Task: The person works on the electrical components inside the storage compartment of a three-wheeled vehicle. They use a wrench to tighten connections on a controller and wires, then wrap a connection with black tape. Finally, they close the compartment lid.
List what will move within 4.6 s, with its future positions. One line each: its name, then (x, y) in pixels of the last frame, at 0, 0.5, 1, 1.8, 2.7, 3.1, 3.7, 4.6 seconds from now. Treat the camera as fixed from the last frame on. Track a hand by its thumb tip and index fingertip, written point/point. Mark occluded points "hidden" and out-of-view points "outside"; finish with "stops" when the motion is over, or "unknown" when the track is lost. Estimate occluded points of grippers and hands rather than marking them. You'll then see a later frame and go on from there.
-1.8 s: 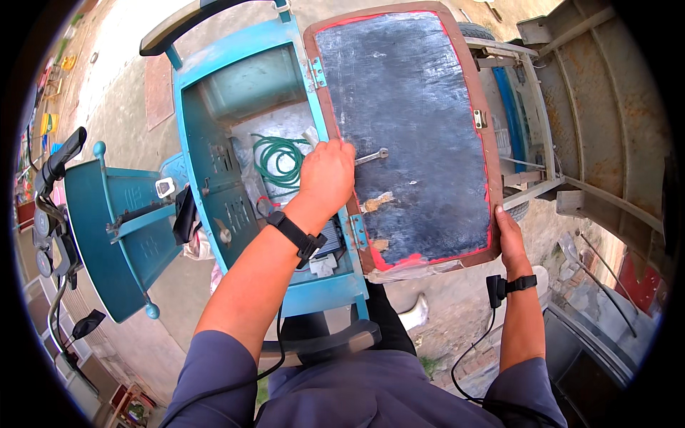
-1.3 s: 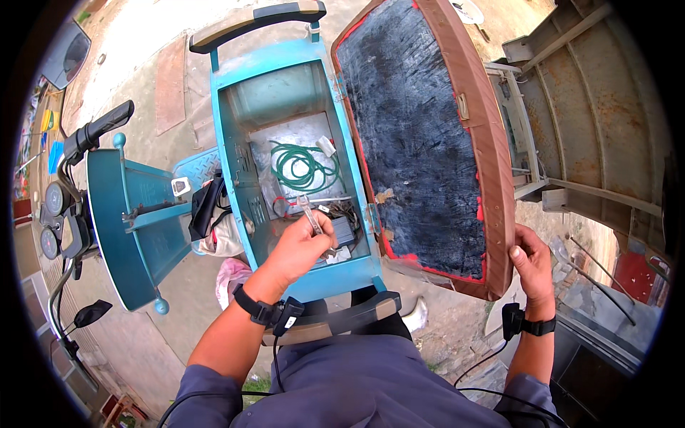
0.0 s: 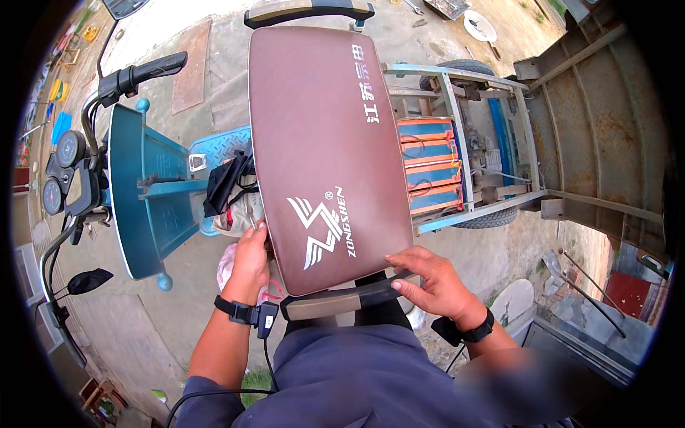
small metal wrench: hidden (250, 226) (256, 215) hidden (331, 260) (330, 249) (334, 245) (338, 241)
left hand: (264, 225)/(273, 218) (259, 224)/(267, 221) (260, 214)/(265, 212) (251, 192)/(251, 186) (340, 261)/(333, 264) (337, 253)/(327, 259) (340, 250)/(330, 255) (343, 248)/(331, 251)
right hand: (396, 285)/(390, 258) (415, 234)/(418, 213) (387, 206)/(396, 180) (391, 211)/(398, 194) (457, 283)/(455, 278) (472, 292)/(468, 290) (467, 307)/(463, 303) (465, 312)/(461, 307)

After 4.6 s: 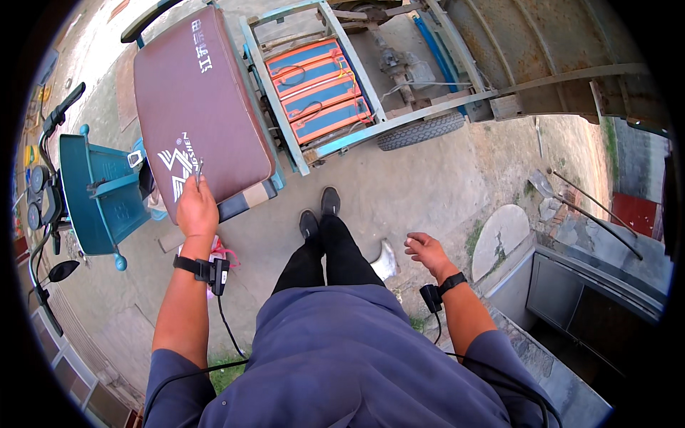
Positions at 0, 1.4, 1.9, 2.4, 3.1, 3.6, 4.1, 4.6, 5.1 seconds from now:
small metal wrench: (199, 174) (203, 175) (204, 178) (208, 185) (272, 159) (272, 135) (214, 165) (172, 339) (132, 369)
left hand: (201, 178)/(200, 186) (205, 179)/(203, 187) (207, 182)/(205, 188) (211, 187)/(209, 191) (188, 208)/(189, 201) (204, 334)/(206, 333) (239, 376)/(242, 372) (209, 388)/(213, 386) (131, 372)/(135, 368)
right hand: (408, 240)/(407, 236) (401, 230)/(401, 226) (373, 216)/(374, 206) (245, 188)/(246, 174) (260, 163)/(268, 171) (261, 138)/(272, 140) (194, 143)/(204, 146) (172, 341)/(175, 337) (131, 369)/(132, 370)

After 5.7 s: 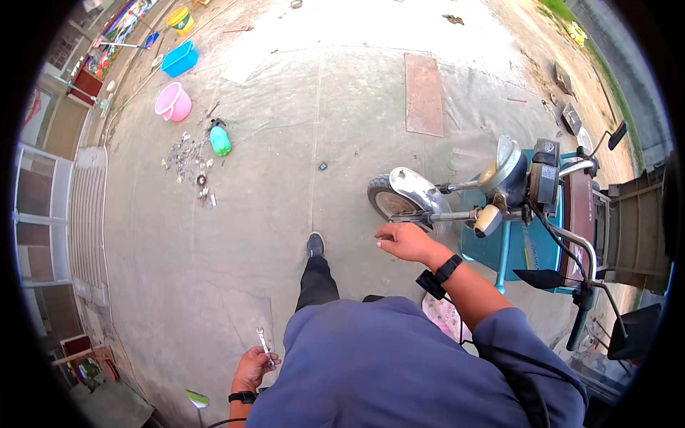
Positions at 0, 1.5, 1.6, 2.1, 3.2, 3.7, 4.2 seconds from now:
small metal wrench: (265, 348) (449, 14) (464, 21) (529, 58) (588, 215) (582, 218) (582, 214)
brown padded seat lid: (579, 214) (579, 214) (579, 214) (579, 214) (573, 226) (565, 235) (564, 237)
left hand: (268, 352)/(269, 349) (446, 13)/(448, 17) (461, 20)/(462, 24) (526, 55)/(524, 59) (590, 214)/(585, 215) (584, 216)/(581, 220) (583, 212)/(581, 217)
right hand: (381, 247)/(380, 239) (479, 115)/(475, 123) (499, 117)/(495, 125) (580, 136)/(581, 149) (566, 241)/(558, 251) (560, 236)/(553, 244) (566, 235)/(558, 243)

